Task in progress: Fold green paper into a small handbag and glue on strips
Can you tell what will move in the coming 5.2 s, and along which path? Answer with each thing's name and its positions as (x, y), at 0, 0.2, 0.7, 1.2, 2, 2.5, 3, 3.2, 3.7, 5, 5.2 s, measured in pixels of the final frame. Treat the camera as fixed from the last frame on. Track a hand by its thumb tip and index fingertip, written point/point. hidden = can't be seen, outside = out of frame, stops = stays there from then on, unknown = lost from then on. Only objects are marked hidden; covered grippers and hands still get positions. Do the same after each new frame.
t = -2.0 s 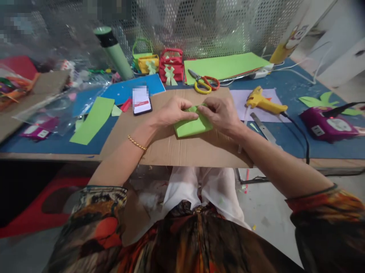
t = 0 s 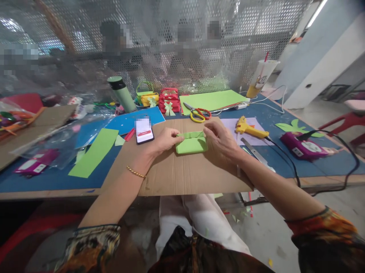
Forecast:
green paper strip: (95, 152) (95, 152) (95, 152) (100, 151) (106, 137) (191, 170) (192, 168) (190, 169) (189, 167) stops
left hand: (184, 138)/(178, 143) (181, 138)/(180, 139) (172, 135)/(174, 138) (103, 158)/(96, 159) (93, 151)/(96, 152) (178, 171)/(187, 168) (176, 176)/(183, 175) (169, 178)/(177, 175) (163, 175)/(166, 181) (164, 167)/(165, 173) (164, 167)/(164, 172)
right hand: (204, 129)/(204, 131) (206, 133)/(204, 131) (207, 137)/(204, 138) (199, 149)/(194, 153) (192, 152)/(191, 157) (220, 135)/(213, 138) (211, 182)/(204, 181) (209, 183)/(203, 177) (212, 171)/(212, 178) (209, 161)/(216, 166) (210, 161)/(216, 166)

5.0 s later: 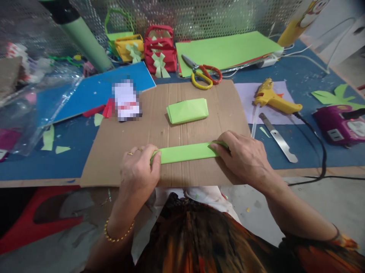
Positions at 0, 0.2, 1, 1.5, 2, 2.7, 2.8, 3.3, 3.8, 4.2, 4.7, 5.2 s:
left hand: (156, 151)/(158, 157) (157, 151)/(157, 155) (157, 153)/(156, 152) (166, 157)/(156, 154) (166, 157)/(157, 157) (168, 157)/(157, 160) (168, 156)/(158, 161) (164, 161)/(188, 144) (162, 155)/(187, 145) (163, 155)/(187, 144) (165, 154)/(187, 144) (164, 155)/(183, 144)
right hand: (213, 143)/(220, 148) (213, 143)/(220, 148) (214, 143)/(221, 149) (213, 143)/(221, 149) (213, 143)/(221, 149) (212, 143)/(221, 149) (213, 143)/(221, 149) (213, 144)/(217, 146) (221, 160)/(214, 140) (193, 186)/(195, 152) (222, 175)/(229, 151) (196, 190)/(195, 160)

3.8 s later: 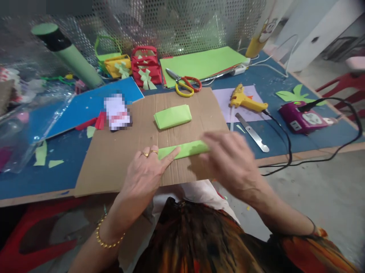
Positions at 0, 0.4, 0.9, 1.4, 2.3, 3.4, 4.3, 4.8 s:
green paper strip: (180, 151) (179, 151) (179, 150) (178, 151) (179, 151) (173, 152) (169, 149) (169, 149)
left hand: (154, 160)/(177, 148) (154, 159)/(176, 147) (156, 158)/(177, 147) (156, 159)/(173, 148) (168, 159)/(166, 164) (194, 188)/(187, 153) (181, 173)/(182, 150) (179, 172)/(181, 150)
right hand: (202, 156)/(196, 140) (184, 185)/(183, 153) (208, 171)/(212, 149) (186, 188)/(184, 160) (187, 185)/(185, 159) (183, 188)/(183, 157) (256, 137)/(257, 143) (268, 135)/(261, 137)

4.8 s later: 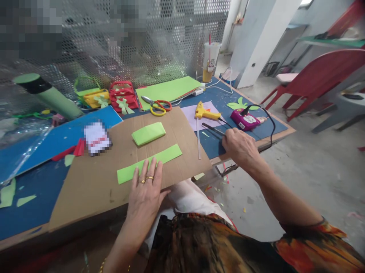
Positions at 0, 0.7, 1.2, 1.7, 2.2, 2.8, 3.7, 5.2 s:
green paper strip: (151, 163) (151, 162) (153, 162) (154, 167) (154, 167) (157, 172) stops
flat metal knife: (216, 131) (202, 114) (211, 115) (207, 168) (202, 167) (196, 175) (196, 175) (183, 181)
left hand: (164, 184)/(161, 162) (161, 182)/(161, 162) (163, 182)/(162, 162) (164, 186)/(164, 169) (163, 187)/(164, 169) (179, 192)/(172, 167) (170, 169)/(184, 163) (160, 170)/(180, 158)
right hand: (228, 137)/(226, 139) (208, 115)/(211, 113) (213, 121)/(216, 115) (216, 172)/(220, 178) (208, 171)/(211, 176) (203, 171)/(210, 182) (206, 173)/(211, 184) (195, 179)/(203, 193)

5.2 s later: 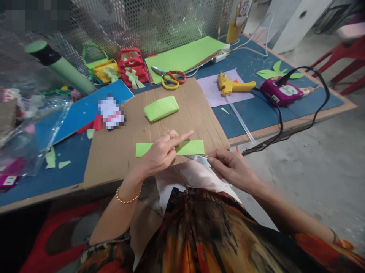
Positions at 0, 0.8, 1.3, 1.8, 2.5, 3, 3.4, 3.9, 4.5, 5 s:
green paper strip: (171, 149) (190, 150) (189, 148) (191, 148) (190, 148) (191, 148) (191, 147) (191, 148) (187, 148) (187, 148)
flat metal knife: (196, 159) (211, 155) (210, 155) (209, 155) (203, 157) (200, 157) (196, 160) (192, 162) (190, 162) (188, 165)
left hand: (172, 146)/(193, 135) (185, 172)/(183, 149) (179, 155)/(192, 143) (182, 157)/(195, 145) (182, 156)/(195, 144) (182, 156)/(195, 144) (183, 155)/(195, 144) (182, 155)/(193, 138) (157, 159)/(175, 151) (158, 159)/(176, 152)
right hand: (208, 157)/(216, 171) (221, 155)/(217, 154) (218, 153)/(222, 160) (219, 153)/(219, 161) (214, 156)/(216, 162) (211, 157)/(213, 163) (206, 160)/(210, 166) (201, 161)/(204, 166) (200, 161)/(203, 167) (196, 164)/(201, 169)

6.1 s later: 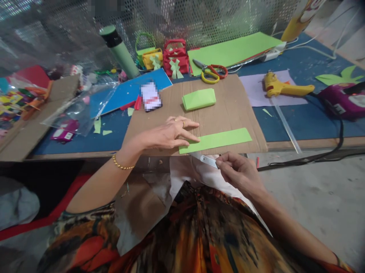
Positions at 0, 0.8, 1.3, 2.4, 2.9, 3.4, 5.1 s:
green paper strip: (216, 140) (216, 140) (216, 137) (185, 106) (195, 74) (212, 72) (206, 65)
green paper strip: hidden hidden hidden hidden hidden (179, 69) (119, 113)
flat metal knife: (205, 159) (197, 177) (255, 118) hidden hidden hidden hidden
left hand: (188, 144)/(199, 144) (189, 143)/(200, 142) (195, 144)/(204, 137) (177, 110)/(178, 111) (195, 81)/(191, 79) (183, 76)/(180, 87) (213, 69)/(200, 86)
right hand: (214, 160)/(216, 166) (207, 172)/(211, 180) (268, 129)/(259, 121) unknown

